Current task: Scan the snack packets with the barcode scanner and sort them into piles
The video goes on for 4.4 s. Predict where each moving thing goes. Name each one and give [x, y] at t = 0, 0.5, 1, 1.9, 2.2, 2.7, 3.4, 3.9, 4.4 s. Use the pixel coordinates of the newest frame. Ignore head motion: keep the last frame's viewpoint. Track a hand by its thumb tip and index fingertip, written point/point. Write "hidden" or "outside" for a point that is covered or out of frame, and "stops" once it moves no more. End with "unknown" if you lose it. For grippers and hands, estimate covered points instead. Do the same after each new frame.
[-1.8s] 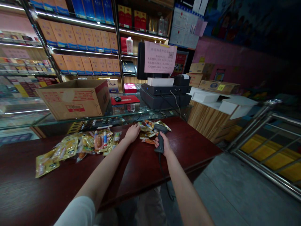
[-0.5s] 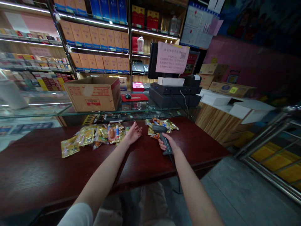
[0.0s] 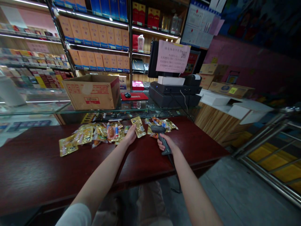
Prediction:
dark gray barcode scanner: [162, 138] [163, 137] [168, 134] [170, 133] [169, 133] [169, 133] [165, 136] [164, 136] [168, 134]
gold snack packet: [139, 127] [131, 123] [122, 132] [119, 129] [119, 129] [119, 129] [119, 129] hidden hidden
gold snack packet: hidden hidden hidden [153, 126] [152, 126] [149, 125] [145, 122] [122, 124] [115, 126]
left hand: [137, 123]/[139, 122] [132, 121]/[133, 120] [124, 127]/[121, 122] [154, 123]/[150, 125] [151, 127]/[148, 127] [152, 125]/[148, 126] [146, 124]/[143, 124] [126, 122]/[126, 120] [134, 125]/[134, 125]
right hand: [159, 134]/[159, 140] [159, 134]/[161, 140] [166, 129]/[164, 133] [169, 128]/[167, 131] [168, 128]/[167, 131] [168, 128]/[166, 131] [162, 132]/[160, 135] [161, 132]/[159, 134] [166, 129]/[164, 131]

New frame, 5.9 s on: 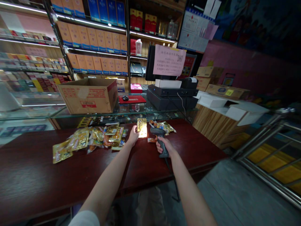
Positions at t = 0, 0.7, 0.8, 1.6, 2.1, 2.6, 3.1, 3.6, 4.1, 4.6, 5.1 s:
dark gray barcode scanner: [161, 141] [161, 141] [161, 141] [161, 141] [161, 140] [161, 142] [160, 141] [165, 138] [166, 137] [167, 137] [163, 140]
gold snack packet: [142, 127] [112, 129] [109, 129] [113, 129] [113, 129] [113, 129] [113, 129] hidden hidden hidden hidden
small greenish snack packet: [141, 123] [141, 123] [141, 123] [141, 122] [142, 123] [142, 129] [141, 128] [112, 128] hidden hidden hidden
small orange snack packet: [151, 140] [151, 140] [151, 140] [151, 140] [151, 140] [151, 140] [151, 140] [151, 140] [153, 138] [149, 138] [141, 130]
left hand: [142, 132]/[140, 127] [119, 127]/[118, 127] [115, 128]/[113, 127] [143, 125]/[138, 122] [143, 126]/[141, 121] [142, 134]/[143, 126] [141, 133]/[143, 128] [120, 128]/[116, 127] [151, 144]/[151, 140] [151, 142]/[152, 137] [140, 128]/[142, 128]
right hand: [157, 137]/[156, 139] [158, 136]/[155, 138] [158, 136]/[155, 138] [158, 135]/[155, 137] [159, 134]/[155, 137] [156, 138]/[155, 141] [156, 138]/[155, 141] [162, 133]/[160, 136] [164, 132]/[162, 134] [165, 132]/[164, 134] [161, 135]/[157, 137]

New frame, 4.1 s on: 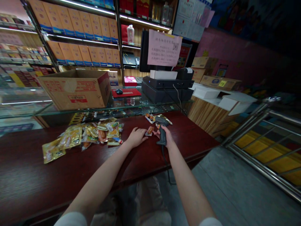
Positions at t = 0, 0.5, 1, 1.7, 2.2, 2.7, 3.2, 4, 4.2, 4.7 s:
dark gray barcode scanner: [162, 130] [164, 129] [160, 133] [157, 135] [158, 135] [164, 129] [168, 128] [167, 130] [167, 130] [165, 134]
small orange snack packet: [150, 131] [146, 131] [137, 123] [137, 124] [134, 123] [120, 124] [129, 124] stops
blue-wrapped sausage stick: hidden hidden hidden hidden hidden hidden [149, 119] [149, 123] [148, 123] [144, 124]
left hand: [147, 137]/[148, 134] [148, 136]/[148, 130] [136, 122]/[138, 121] [135, 124]/[138, 122] [134, 122]/[136, 120] [126, 126]/[126, 126] [140, 124]/[144, 122] [144, 123]/[147, 121] [144, 123]/[145, 123] [145, 126]/[143, 126]
right hand: [161, 125]/[159, 127] [162, 125]/[160, 127] [157, 128]/[154, 130] [153, 133]/[151, 134] [154, 132]/[151, 134] [161, 125]/[160, 127] [166, 124]/[164, 126] [164, 125]/[162, 127] [164, 125]/[162, 127] [161, 130]/[158, 132]

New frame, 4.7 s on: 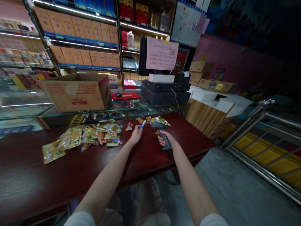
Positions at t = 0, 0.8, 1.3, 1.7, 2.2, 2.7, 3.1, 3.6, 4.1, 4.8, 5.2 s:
dark gray barcode scanner: [163, 135] [162, 135] [162, 135] [163, 134] [164, 133] [163, 134] [163, 134] [163, 134] [164, 134] [168, 131] [168, 130]
blue-wrapped sausage stick: [142, 125] [138, 124] [122, 126] [121, 126] [121, 126] [121, 126] [121, 126] [121, 126] [121, 126] hidden hidden
small reddish snack packet: [140, 120] [140, 120] [140, 120] [140, 120] [142, 120] [142, 124] [141, 126] [141, 126] [130, 123] [124, 120] [121, 123]
left hand: [144, 128]/[142, 128] [137, 128]/[139, 124] [136, 130]/[134, 125] [136, 129]/[133, 126] [141, 124]/[143, 120] [139, 121]/[137, 122] [138, 123]/[137, 125] [138, 124]/[139, 124] [132, 124]/[133, 123] [135, 125]/[131, 119] [152, 123]/[149, 119]
right hand: [159, 131]/[156, 133] [159, 132]/[156, 134] [159, 132]/[156, 134] [160, 130]/[158, 132] [161, 129]/[158, 131] [160, 129]/[157, 132] [160, 130]/[157, 131] [160, 131]/[158, 133] [160, 130]/[158, 131] [165, 126]/[164, 128] [166, 125]/[165, 128]

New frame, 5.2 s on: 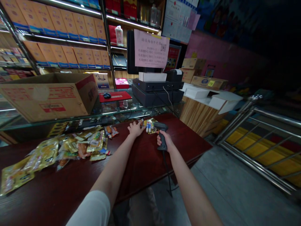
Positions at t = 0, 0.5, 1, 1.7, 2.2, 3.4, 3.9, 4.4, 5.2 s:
dark gray barcode scanner: [162, 135] [160, 137] [150, 143] [150, 143] [165, 136] [163, 139] [163, 139] [163, 140] [166, 139]
small orange snack packet: [142, 124] [130, 128] [131, 131] [118, 130] [110, 131] [112, 130] [112, 130] [112, 130] hidden
blue-wrapped sausage stick: [147, 127] [147, 127] [147, 127] [147, 127] [147, 127] [144, 124] [145, 125] [146, 127] [111, 134]
left hand: [145, 127]/[141, 122] [129, 125]/[129, 127] [129, 132]/[129, 132] [121, 134]/[123, 131] [126, 136]/[122, 131] [138, 123]/[141, 128] [140, 124]/[142, 126] [141, 125]/[142, 126] [113, 141]/[115, 135]
right hand: [159, 130]/[158, 132] [155, 132]/[154, 134] [145, 139]/[144, 140] [146, 139]/[144, 140] [162, 130]/[161, 132] [161, 134]/[157, 135] [160, 135]/[157, 135] [159, 136]/[158, 137] [163, 133]/[161, 134]

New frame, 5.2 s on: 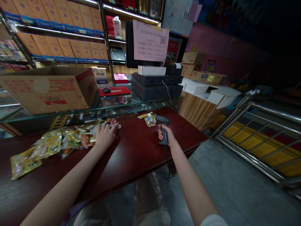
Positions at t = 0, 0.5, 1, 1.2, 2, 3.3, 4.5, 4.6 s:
blue-wrapped sausage stick: [111, 126] [112, 132] stops
small yellow snack packet: [142, 116] [142, 116] [143, 117] [142, 119] [137, 122] [119, 124] [120, 127] [120, 127]
blue-wrapped sausage stick: [149, 119] [149, 119] [149, 119] [149, 119] [149, 119] [149, 119] [140, 121] [140, 122]
left hand: [113, 133]/[115, 127] [131, 125]/[130, 122] [140, 118]/[141, 117] [139, 118]/[140, 118] [136, 124]/[133, 124] [124, 127]/[124, 126] [138, 122]/[138, 125] [139, 124]/[137, 124]
right hand: [161, 125]/[159, 126] [161, 125]/[159, 126] [159, 124]/[158, 126] [159, 125]/[156, 127] [156, 129]/[153, 132] [167, 122]/[164, 124] [158, 126]/[155, 130] [158, 127]/[155, 130]

